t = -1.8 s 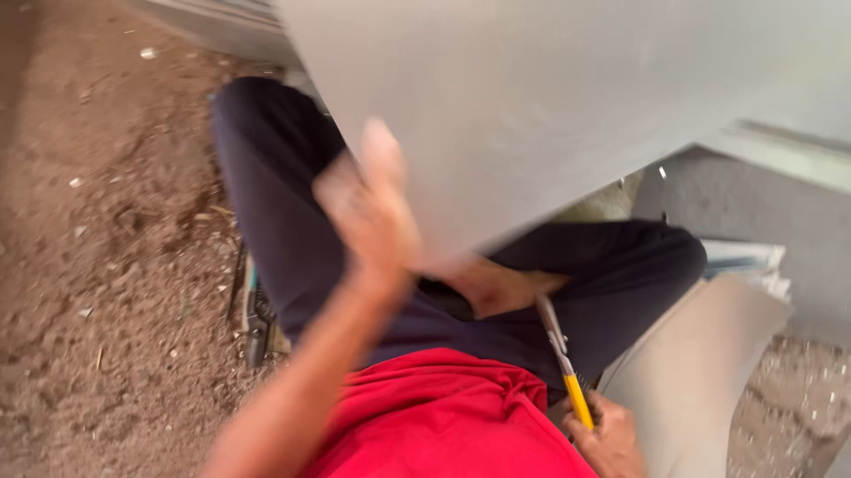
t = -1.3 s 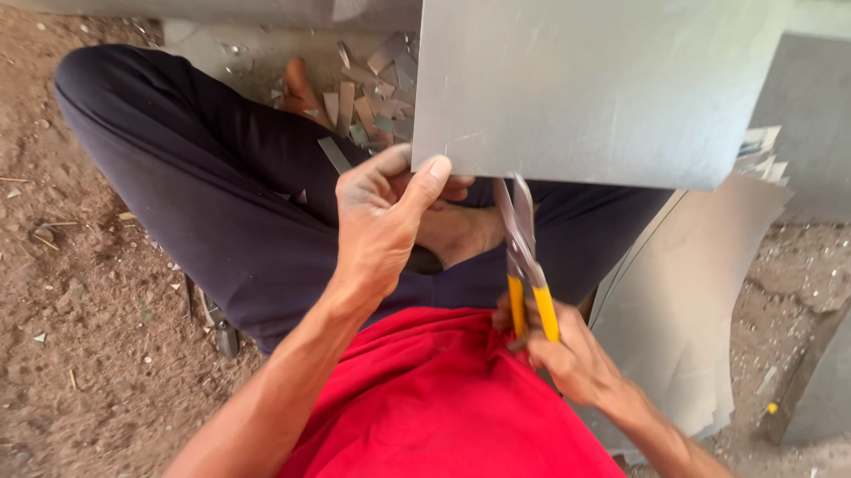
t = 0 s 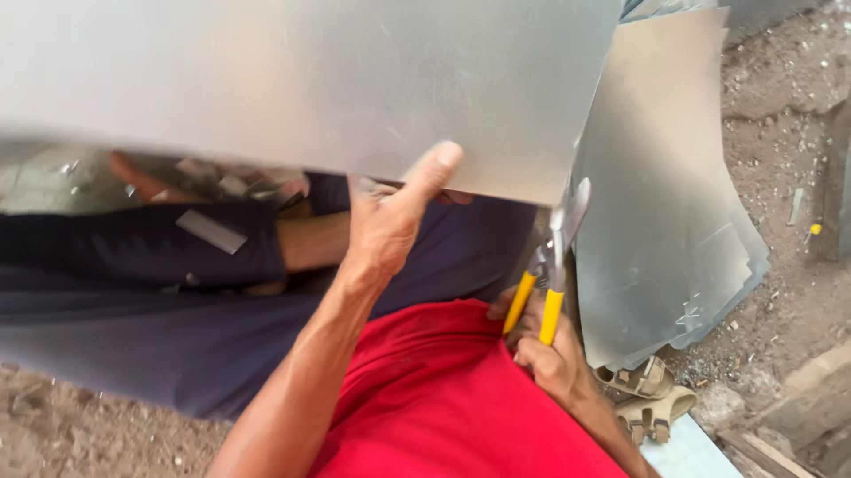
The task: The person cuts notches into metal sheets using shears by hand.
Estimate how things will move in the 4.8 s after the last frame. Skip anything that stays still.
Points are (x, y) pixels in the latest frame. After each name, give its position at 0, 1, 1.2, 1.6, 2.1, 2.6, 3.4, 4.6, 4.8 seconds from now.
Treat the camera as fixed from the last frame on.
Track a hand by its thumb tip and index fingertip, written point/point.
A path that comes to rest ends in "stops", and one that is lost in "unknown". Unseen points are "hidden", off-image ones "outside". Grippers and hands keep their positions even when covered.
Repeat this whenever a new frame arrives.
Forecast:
yellow-handled metal shears: (549, 266) (516, 269) (507, 302) (422, 279) (435, 267) (425, 264) (430, 282) (506, 214) (507, 212)
rectangular silver metal sheet: (326, 82) (342, 99) (329, 119) (316, 105) (305, 99) (297, 83) (272, 69) (306, 66) (304, 70)
left hand: (440, 155)/(440, 166) (472, 166)/(465, 159) (279, 203)/(275, 214) (298, 269)/(305, 261) (296, 261)/(305, 262) (307, 265)/(311, 267) (250, 250)/(226, 238) (503, 160)/(492, 146) (506, 164)/(495, 150)
right hand: (525, 353)/(502, 307) (517, 339)/(498, 312) (525, 375)/(491, 328) (462, 361)/(420, 300) (466, 325)/(456, 313) (459, 320)/(455, 308) (467, 327)/(466, 317) (483, 295)/(467, 262) (482, 290)/(471, 278)

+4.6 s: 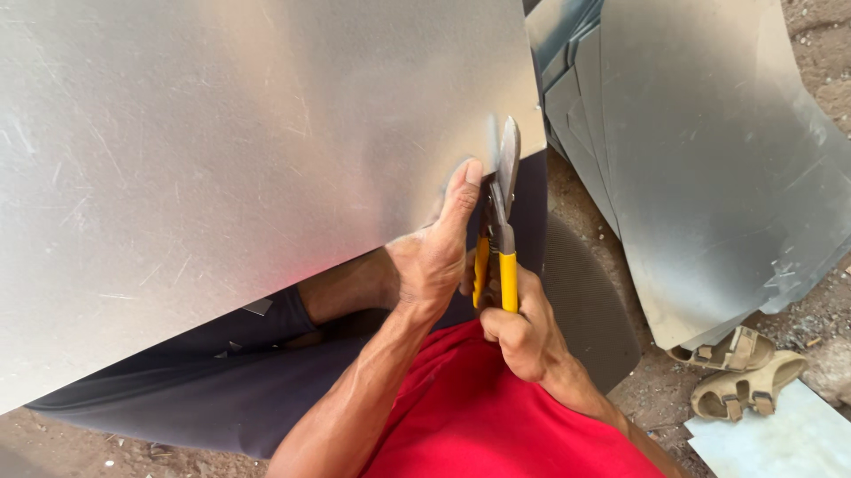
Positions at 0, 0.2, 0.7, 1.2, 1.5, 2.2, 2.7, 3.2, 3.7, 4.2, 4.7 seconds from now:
yellow-handled metal shears: (501, 226) (502, 222) (523, 295) (496, 252) (495, 244) (512, 267) (504, 246) (507, 249) (506, 259) (453, 210) (453, 205)
rectangular silver metal sheet: (253, 146) (252, 150) (223, 161) (225, 178) (224, 180) (169, 177) (102, 201) (58, 182) (114, 153) (174, 125) (151, 149)
left hand: (474, 176)/(466, 162) (478, 179)/(469, 165) (427, 200)/(405, 172) (444, 209)/(427, 195) (441, 213)/(423, 190) (443, 226)/(419, 209) (273, 326)/(241, 332) (232, 204)/(238, 238) (216, 244)/(231, 275) (297, 238)/(275, 222) (302, 243)/(278, 240)
right hand: (491, 316)/(471, 283) (492, 310)/(479, 299) (524, 378)/(493, 316) (507, 342)/(483, 300) (502, 318)/(499, 317) (530, 332)/(517, 324) (531, 306)/(514, 304) (531, 310)/(511, 305) (529, 320)/(514, 309) (503, 274)/(482, 235) (510, 246)/(514, 236)

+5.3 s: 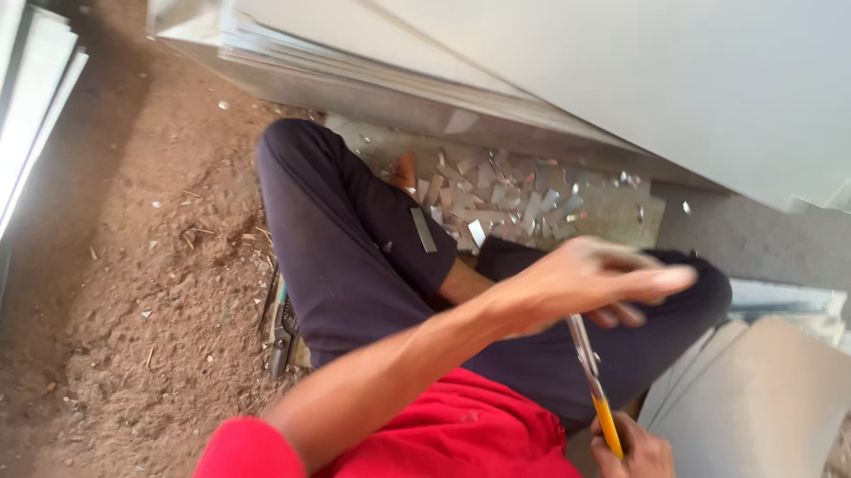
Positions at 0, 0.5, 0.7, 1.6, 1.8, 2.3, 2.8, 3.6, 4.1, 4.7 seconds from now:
yellow-handled metal shears: (594, 385) (564, 345) (550, 335) (504, 298) (508, 304) (501, 313) (582, 318) (582, 316) (593, 316) (620, 352)
rectangular silver metal sheet: (665, 73) (665, 73) (602, 54) (582, 167) (575, 174) (479, 157) (461, 178) (461, 182) (465, 156) (465, 147)
right hand: (602, 441)/(600, 427) (566, 408)/(553, 401) (552, 393)/(545, 385) (496, 366)/(487, 334) (505, 365)/(497, 355) (525, 376)/(512, 360) (556, 386)/(547, 328) (562, 381)/(549, 337) (600, 363)/(612, 348) (585, 402)/(576, 392)

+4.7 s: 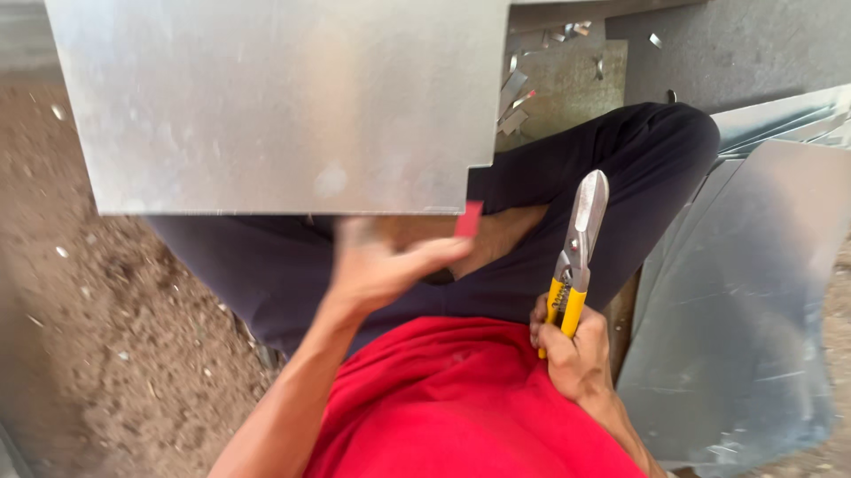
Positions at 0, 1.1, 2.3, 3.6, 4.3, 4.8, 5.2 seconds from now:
yellow-handled metal shears: (573, 263) (534, 254) (480, 262) (464, 268) (535, 312) (473, 339) (473, 339)
rectangular silver metal sheet: (286, 104) (394, 112) (338, 95) (534, 77) (505, 44) (491, 56) (673, 281)
left hand: (451, 209)/(430, 167) (509, 183)/(515, 173) (323, 273)/(324, 224) (354, 225)/(350, 196) (332, 138)/(349, 121) (348, 105)/(363, 117) (629, 303)/(609, 309)
right hand: (545, 331)/(536, 320) (495, 335)/(484, 315) (506, 326)/(500, 312) (473, 356)/(448, 301) (549, 354)/(553, 326) (642, 302)/(642, 302) outside

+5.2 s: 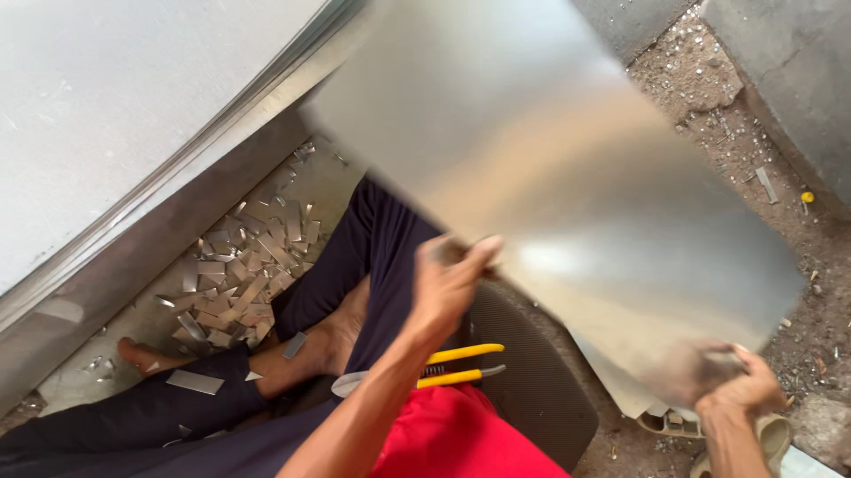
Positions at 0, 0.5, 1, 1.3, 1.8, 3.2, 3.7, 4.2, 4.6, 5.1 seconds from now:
yellow-handled metal shears: (425, 370) (425, 370) (483, 279) (383, 276) (234, 328) (428, 253) (430, 258) (487, 266) (502, 246) (478, 234)
rectangular silver metal sheet: (558, 199) (593, 176) stops
rectangular silver metal sheet: (120, 100) (120, 100) (171, 111) (97, 174) (33, 273) (344, 113) (364, 120) (340, 137) (280, 164) (283, 177)
left hand: (488, 245)/(484, 260) (155, 161)/(146, 154) (82, 318)/outside (64, 402)/(61, 388) (102, 435)/(86, 438) (300, 232)/(309, 224) (318, 225)/(325, 218) (289, 186)/(322, 204) (412, 163)/(415, 157) (417, 170)/(417, 163)
right hand: (742, 350)/(747, 349) (544, 306)/(542, 268) (518, 313)/(507, 303) (435, 321)/(420, 313) (302, 322)/(289, 311) (448, 324)/(428, 309) (434, 320)/(428, 318) (488, 327)/(468, 306) (481, 313)/(459, 274) (471, 294)/(461, 285)

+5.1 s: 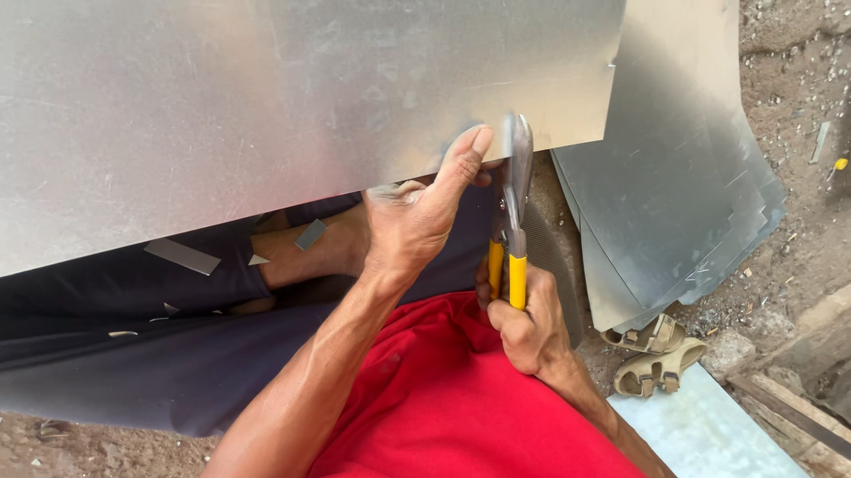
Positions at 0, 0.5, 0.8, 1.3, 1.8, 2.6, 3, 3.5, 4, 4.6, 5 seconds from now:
yellow-handled metal shears: (511, 223) (489, 270) (469, 309) (361, 294) (377, 290) (357, 277) (366, 285) (453, 274) (493, 278) (486, 238) (483, 224)
rectangular silver metal sheet: (286, 104) (261, 103) (237, 101) (212, 99) (219, 107) (174, 110) (157, 101) (157, 101) (136, 73) (208, 84) (235, 104)
small metal offcut strip: hidden hidden hidden hidden hidden (235, 271) (193, 278) (162, 282) hidden hidden hidden
left hand: (480, 147)/(477, 132) (411, 166)/(405, 156) (195, 280)/(194, 273) (216, 294)/(227, 287) (214, 285)/(237, 283) (241, 292)/(258, 294) (215, 311)/(230, 301) (161, 318)/(187, 268) (147, 237)/(135, 162) (463, 166)/(458, 149) (467, 169)/(461, 153)
right hand: (502, 309)/(489, 291) (492, 343)/(482, 333) (505, 385)/(472, 345) (405, 392)/(364, 323) (411, 361)/(403, 340) (400, 343)/(399, 324) (408, 346)/(397, 328) (476, 339)/(466, 331) (491, 349)/(479, 328) (460, 330)/(440, 261) (459, 314)/(447, 271)

